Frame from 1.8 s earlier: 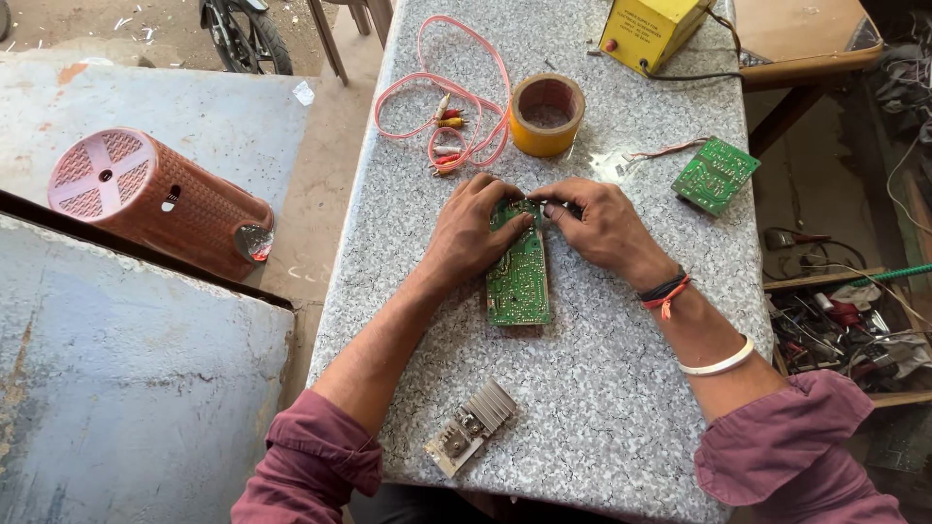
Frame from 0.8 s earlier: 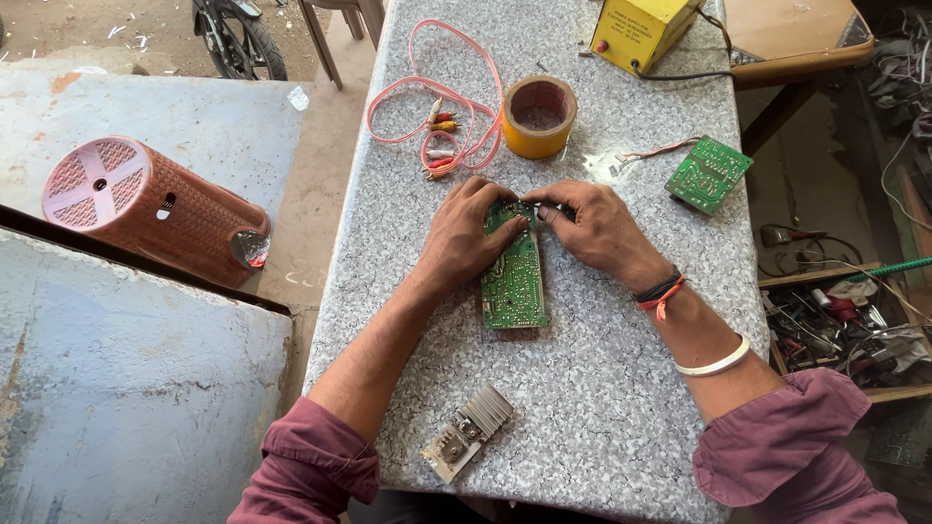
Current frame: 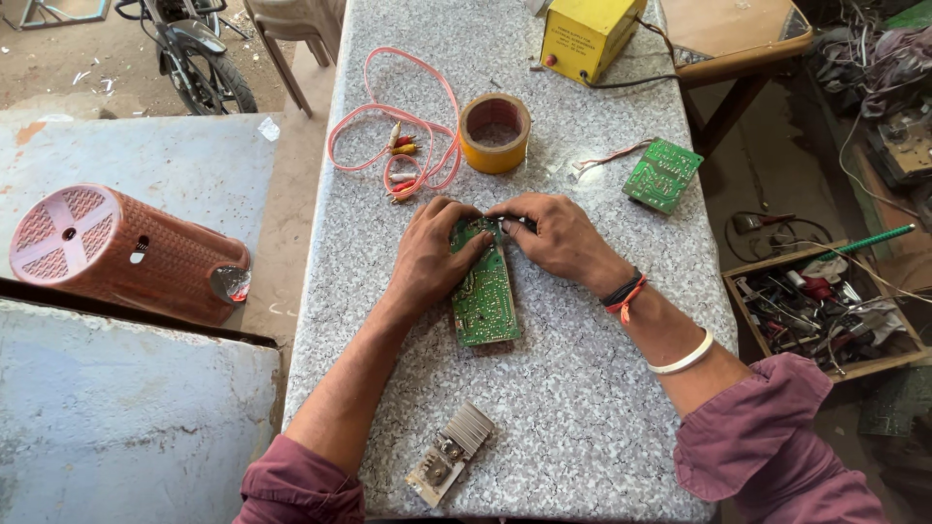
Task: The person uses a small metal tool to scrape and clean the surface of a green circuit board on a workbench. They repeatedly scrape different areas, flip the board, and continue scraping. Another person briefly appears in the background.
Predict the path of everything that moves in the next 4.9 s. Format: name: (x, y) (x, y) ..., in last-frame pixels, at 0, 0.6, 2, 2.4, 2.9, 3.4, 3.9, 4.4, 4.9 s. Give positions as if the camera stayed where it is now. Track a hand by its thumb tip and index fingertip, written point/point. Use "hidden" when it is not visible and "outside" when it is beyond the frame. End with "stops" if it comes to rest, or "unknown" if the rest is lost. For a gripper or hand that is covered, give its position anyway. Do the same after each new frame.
small metal scraping tool: (518, 223) (512, 223) (531, 200) (536, 196) (523, 210) (538, 195) (528, 203) (537, 197) (521, 205)
right hand: (505, 226)/(490, 212) (498, 223)/(491, 212) (514, 199)/(511, 194) (520, 196)/(516, 189) (509, 209)/(504, 200) (523, 197)/(518, 189) (513, 200)/(509, 190) (527, 193)/(522, 183) (512, 204)/(504, 191)

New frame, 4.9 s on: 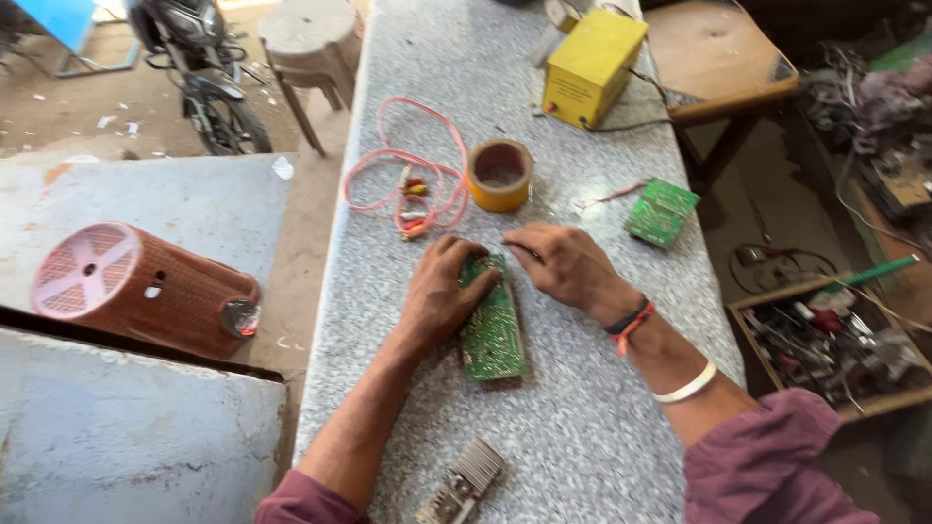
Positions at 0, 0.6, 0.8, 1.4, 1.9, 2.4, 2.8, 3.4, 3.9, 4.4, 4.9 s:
small metal scraping tool: (524, 250) hidden hidden hidden hidden (516, 228) (521, 232) (528, 238) (534, 243) (532, 265) (531, 264)
right hand: (516, 250)/(509, 237) (524, 237)/(506, 209) (521, 245)/(496, 214) (520, 262)/(489, 227) (512, 263)/(500, 220) (517, 235)/(524, 172) (524, 233)/(539, 169) (518, 254)/(502, 237) (522, 246)/(524, 186) (518, 266)/(504, 246) (517, 265)/(503, 247)

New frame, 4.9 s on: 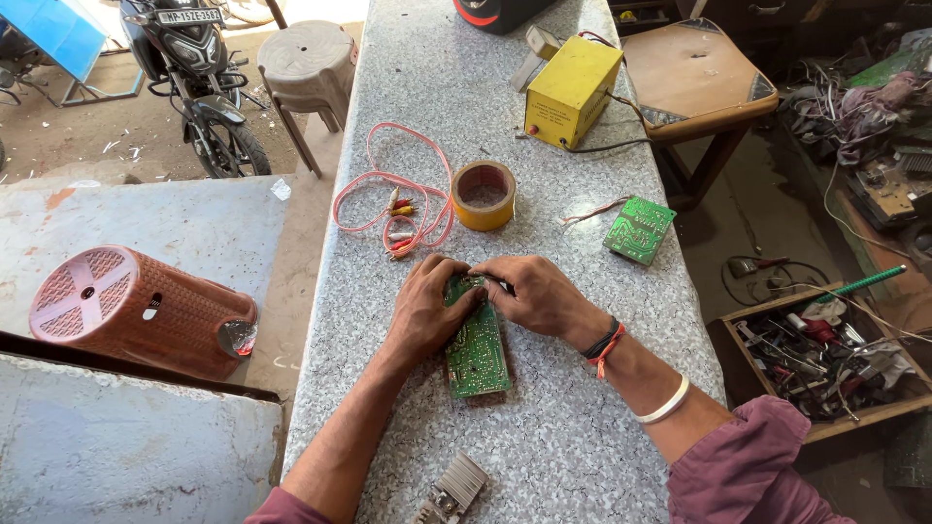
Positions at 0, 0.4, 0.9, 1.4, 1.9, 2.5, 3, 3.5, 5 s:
small metal scraping tool: (499, 284) (493, 284) (494, 286) (496, 284) (509, 266) (505, 275) (506, 268) (530, 235) (551, 282)
right hand: (486, 285)/(473, 268) (487, 289)/(485, 286) (487, 295)/(488, 291) (488, 292)/(488, 289) (498, 272)/(493, 266) (493, 279)/(490, 274) (493, 267)/(485, 254) (513, 236)/(544, 166) (518, 256)/(507, 253)

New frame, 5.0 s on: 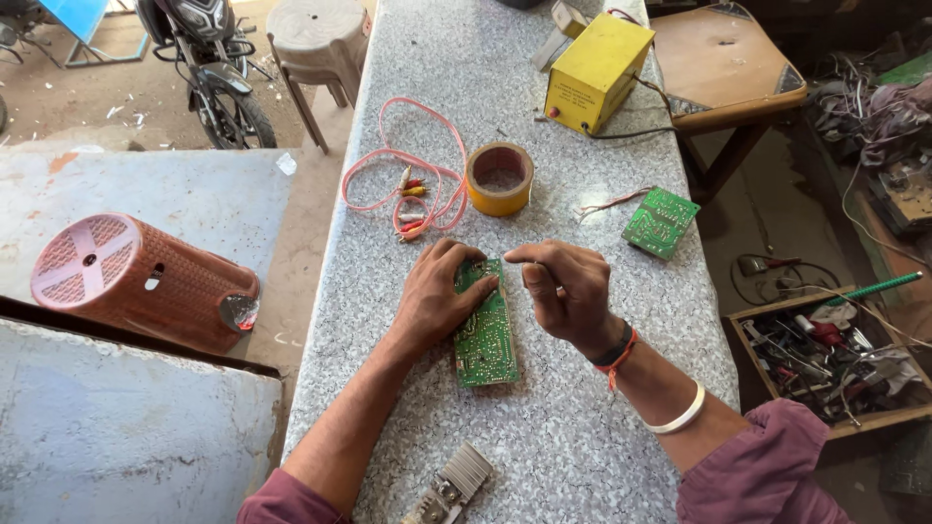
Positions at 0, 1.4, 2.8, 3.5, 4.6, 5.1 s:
small metal scraping tool: (558, 288) (533, 294) (506, 280) (509, 278) (528, 253) (536, 263)
right hand: (526, 260)/(514, 255) (500, 274)/(493, 267) (492, 280)/(490, 270) (493, 278)/(490, 268) (508, 251)/(539, 176) (511, 257)/(562, 178)

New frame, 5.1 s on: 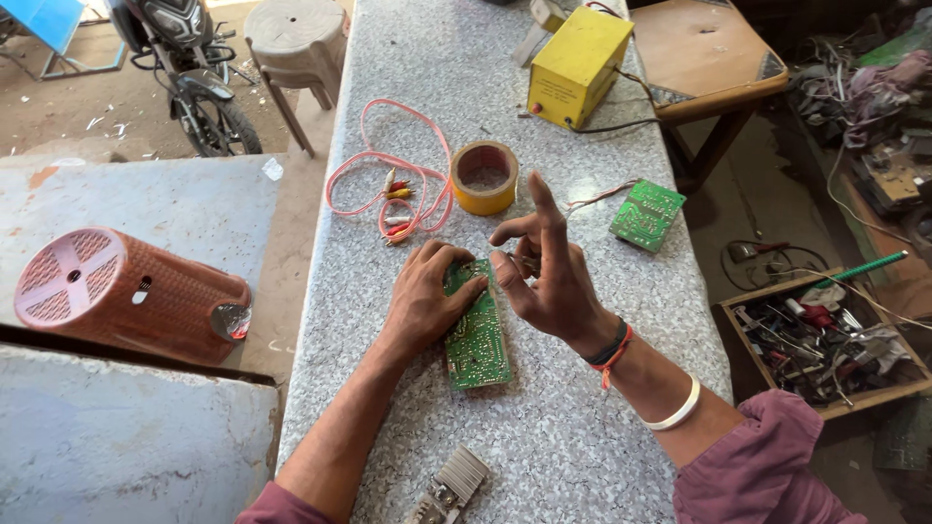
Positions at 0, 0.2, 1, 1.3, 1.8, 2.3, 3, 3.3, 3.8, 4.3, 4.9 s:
small metal scraping tool: (523, 262) (525, 270) (530, 273) (537, 276) (542, 278) (548, 271) (495, 279) (496, 278) (499, 279) (498, 277) (511, 268)
right hand: (498, 257)/(544, 177) (500, 264)/(543, 188) (497, 278)/(553, 197) (502, 279)/(555, 202) (505, 281)/(563, 200) (512, 280)/(570, 198) (480, 291)/(486, 268) (482, 290)/(488, 268) (484, 288)/(489, 266) (484, 286)/(489, 265) (502, 275)/(495, 258)

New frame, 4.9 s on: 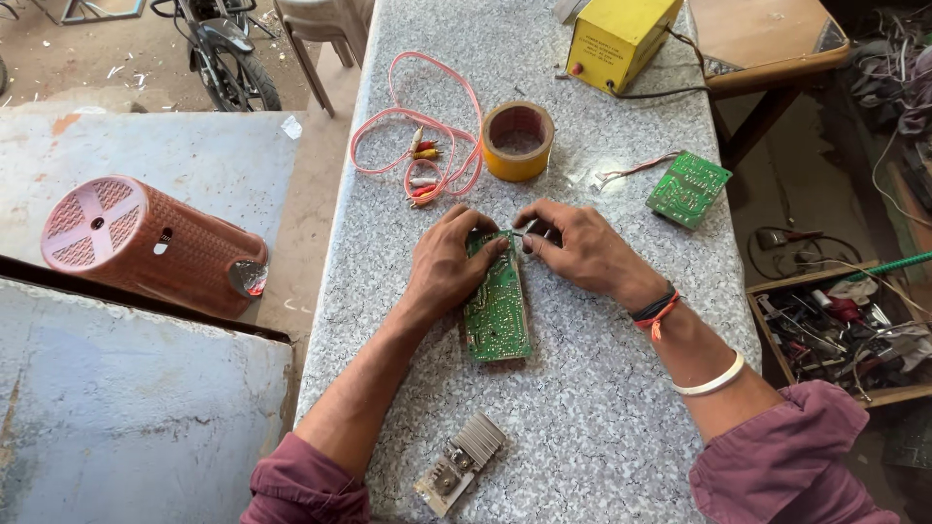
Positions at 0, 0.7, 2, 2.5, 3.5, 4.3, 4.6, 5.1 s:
small metal scraping tool: (536, 233) (561, 180) (578, 211) stops
right hand: (526, 240)/(520, 222) (559, 207)/(538, 193) (532, 235)/(528, 230) (533, 239)/(528, 236) (534, 239)/(531, 235) stops

